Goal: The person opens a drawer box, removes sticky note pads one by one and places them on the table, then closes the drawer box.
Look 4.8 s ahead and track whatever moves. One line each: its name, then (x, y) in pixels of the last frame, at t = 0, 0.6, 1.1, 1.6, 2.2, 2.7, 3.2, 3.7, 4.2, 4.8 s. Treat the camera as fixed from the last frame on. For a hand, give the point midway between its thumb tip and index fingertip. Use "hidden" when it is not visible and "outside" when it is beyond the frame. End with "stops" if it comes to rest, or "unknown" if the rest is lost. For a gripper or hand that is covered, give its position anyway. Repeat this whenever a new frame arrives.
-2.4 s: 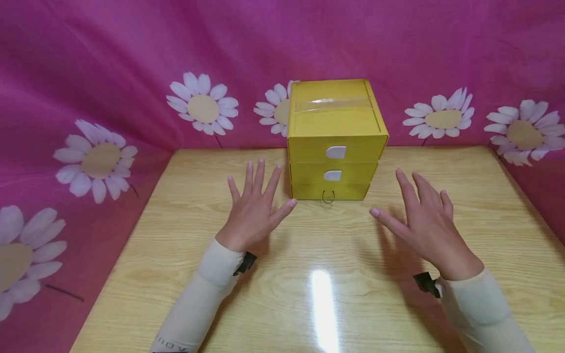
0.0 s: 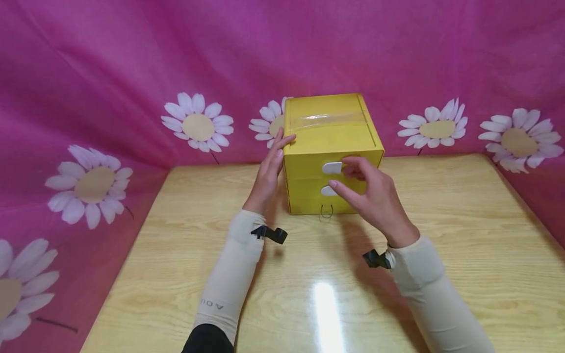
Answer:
yellow drawer with white handle: (333, 166) (333, 166) (332, 166) (333, 166) (333, 169) (332, 172) (333, 175) (334, 178) (333, 181) (333, 186)
right hand: (338, 175) (339, 169) (340, 167) (341, 168) (341, 171) (342, 174) (343, 178) (344, 182) (344, 185) (343, 192)

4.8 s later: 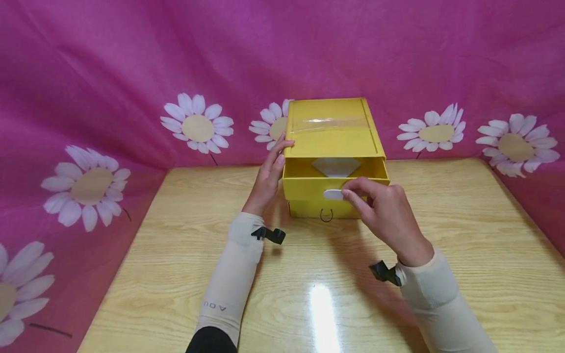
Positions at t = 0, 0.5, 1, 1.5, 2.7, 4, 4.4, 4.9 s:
yellow drawer with white handle: (335, 189) (337, 191) (339, 194) (340, 200) (342, 201) (343, 211) (344, 215) (344, 217)
right hand: (344, 194) (346, 196) (350, 199) (350, 204) (353, 205) (355, 219) (356, 223) (356, 226)

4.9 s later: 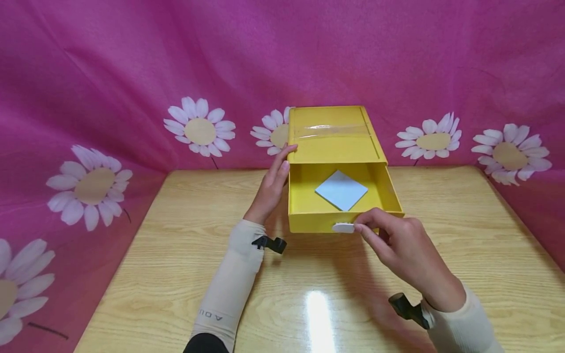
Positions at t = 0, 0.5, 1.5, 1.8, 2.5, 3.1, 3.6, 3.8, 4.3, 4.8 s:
right hand: (356, 229) (358, 231) (361, 197) (351, 191) (343, 195) (338, 197) stops

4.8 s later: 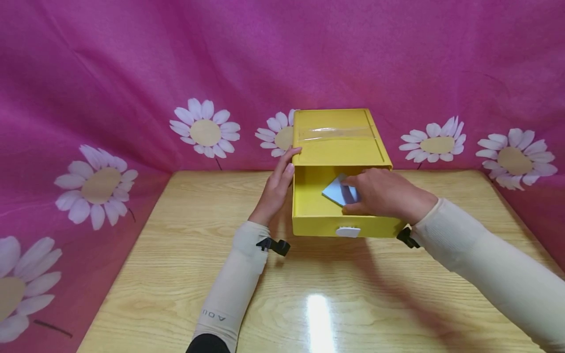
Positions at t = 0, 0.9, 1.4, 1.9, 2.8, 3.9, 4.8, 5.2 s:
light blue sticky note pad: (344, 192) (347, 190) (354, 185) (367, 187) (401, 191) (435, 193) (439, 207) (437, 211)
right hand: (344, 200) (346, 195) (354, 189) (364, 193) (399, 194) (427, 195) (430, 209) (430, 212)

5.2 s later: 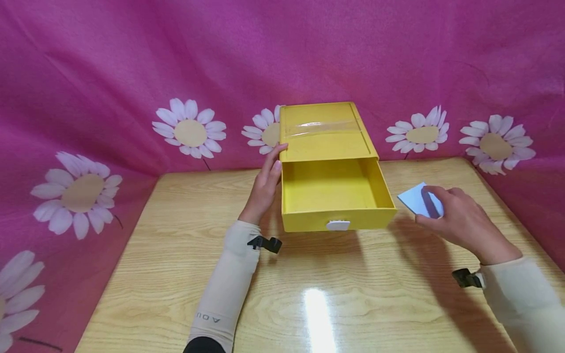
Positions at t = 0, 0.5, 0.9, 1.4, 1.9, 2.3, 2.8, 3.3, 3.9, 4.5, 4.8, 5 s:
light blue sticky note pad: (422, 201) (422, 206) (422, 210) (425, 213) (425, 218) stops
right hand: (416, 202) (420, 206) (420, 209) (422, 214) (424, 219) (425, 220) (424, 221) (419, 222) stops

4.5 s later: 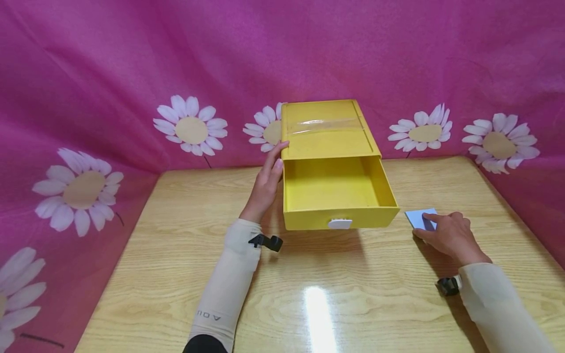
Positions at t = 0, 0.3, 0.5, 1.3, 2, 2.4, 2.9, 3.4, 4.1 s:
right hand: (418, 223) (419, 223) (419, 222) (423, 218) (423, 217) (424, 217) (426, 210) (411, 191) (398, 181)

